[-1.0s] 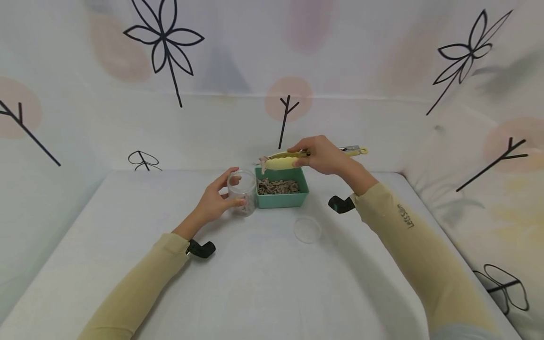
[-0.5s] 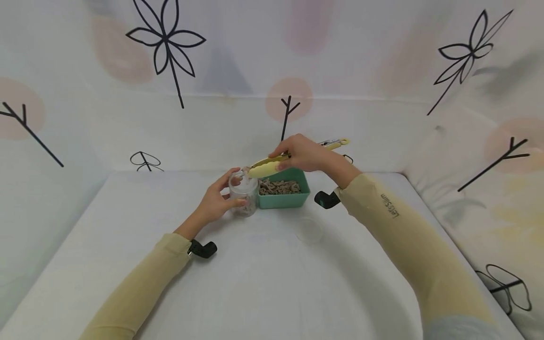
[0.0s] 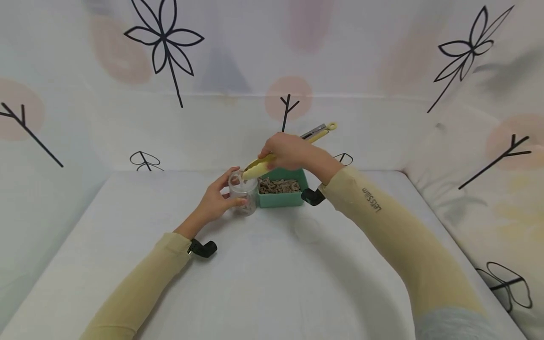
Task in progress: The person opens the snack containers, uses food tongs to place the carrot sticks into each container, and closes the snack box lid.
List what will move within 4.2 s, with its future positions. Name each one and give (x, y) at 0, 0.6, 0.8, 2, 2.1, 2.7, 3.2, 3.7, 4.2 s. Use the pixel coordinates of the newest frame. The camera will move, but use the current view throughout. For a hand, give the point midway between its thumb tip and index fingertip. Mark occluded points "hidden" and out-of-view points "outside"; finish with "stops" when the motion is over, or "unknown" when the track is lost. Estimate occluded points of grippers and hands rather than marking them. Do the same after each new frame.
yellow and steel food tongs: (289, 151) (277, 150) (277, 150) (298, 153) (305, 155) (311, 173) (306, 179) stops
right hand: (269, 165) (259, 172) (259, 172) (277, 164) (284, 164) (295, 178) (291, 182) stops

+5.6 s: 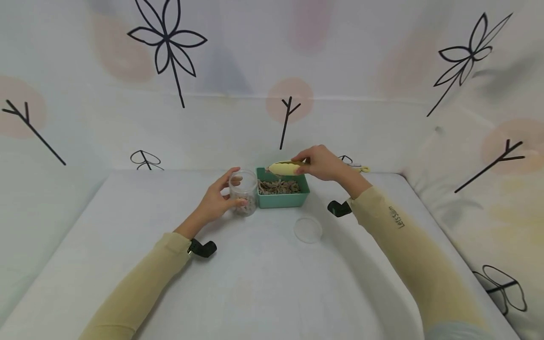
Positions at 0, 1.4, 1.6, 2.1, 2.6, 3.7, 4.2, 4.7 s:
yellow and steel food tongs: (317, 169) (288, 166) (298, 165) (325, 163) (314, 161) (312, 166) (312, 169) (317, 167)
right hand: (301, 167) (270, 172) (279, 168) (307, 175) (303, 178) (299, 173) stops

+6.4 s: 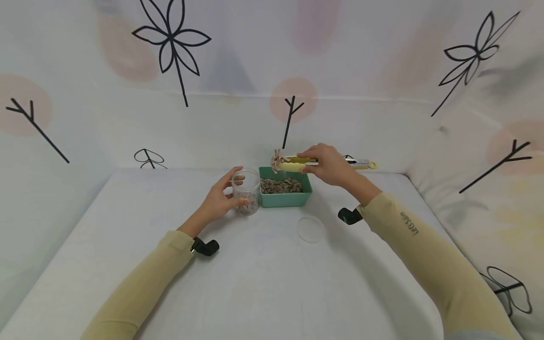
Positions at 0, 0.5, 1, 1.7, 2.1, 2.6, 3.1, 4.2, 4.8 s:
yellow and steel food tongs: (326, 164) (323, 168) (320, 159) (293, 170) (296, 172) (296, 172) (296, 166) (284, 153) (280, 154)
large tangled bunch of brownish snack sticks: (277, 161) (275, 166) (269, 155) (241, 170) (244, 172) (244, 172) (242, 174) (241, 179) (242, 186)
right hand: (307, 164) (305, 168) (300, 159) (272, 170) (275, 172) (276, 172) (275, 172) (265, 174) (266, 175)

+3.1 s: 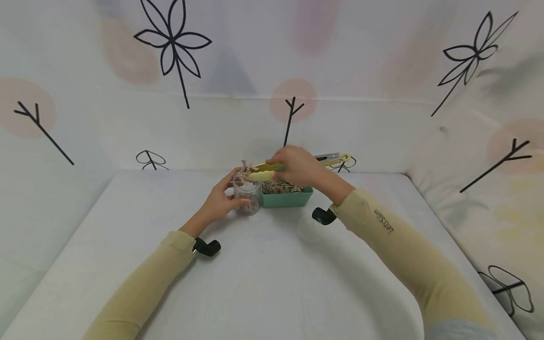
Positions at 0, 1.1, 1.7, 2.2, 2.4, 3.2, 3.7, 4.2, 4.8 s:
yellow and steel food tongs: (297, 166) (284, 153) (281, 154) (302, 153) (318, 155) (317, 169) (314, 173) (315, 174) (319, 171)
large tangled bunch of brownish snack sticks: (243, 175) (242, 180) (243, 186) (246, 197) hidden hidden hidden hidden hidden
right hand: (275, 172) (266, 175) (266, 175) (280, 169) (296, 167) (301, 181) (297, 181) (298, 183) (302, 177)

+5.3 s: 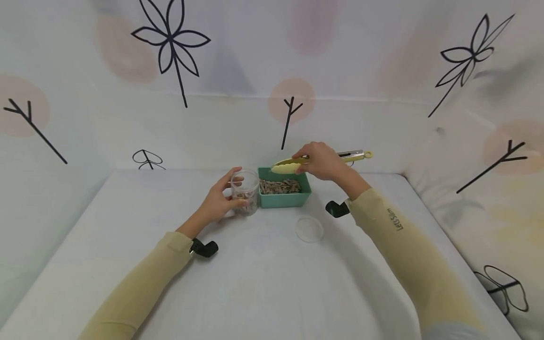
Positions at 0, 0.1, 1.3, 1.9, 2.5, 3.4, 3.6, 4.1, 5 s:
yellow and steel food tongs: (320, 161) (319, 159) (288, 160) (314, 168) (313, 173) (310, 174) (312, 172) (313, 174) (321, 156)
small bunch of brownish snack sticks: hidden hidden hidden hidden hidden hidden hidden (271, 189) (269, 170)
right hand: (301, 166) (299, 163) (268, 173) (296, 172) (297, 182) (294, 183) (294, 185) (297, 184) (302, 161)

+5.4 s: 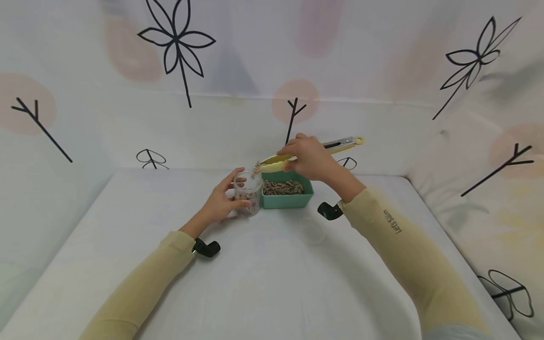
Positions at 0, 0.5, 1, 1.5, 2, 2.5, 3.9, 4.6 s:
yellow and steel food tongs: (310, 154) (297, 156) (298, 157) (315, 168) (320, 173) (315, 172) (323, 175) (327, 159)
small bunch of brownish snack sticks: (256, 171) (244, 181) hidden hidden hidden hidden hidden hidden
small bunch of brownish snack sticks: hidden hidden hidden hidden hidden hidden (277, 181) (273, 167)
right hand: (288, 163) (275, 171) (275, 169) (296, 169) (302, 183) (298, 183) (304, 181) (304, 167)

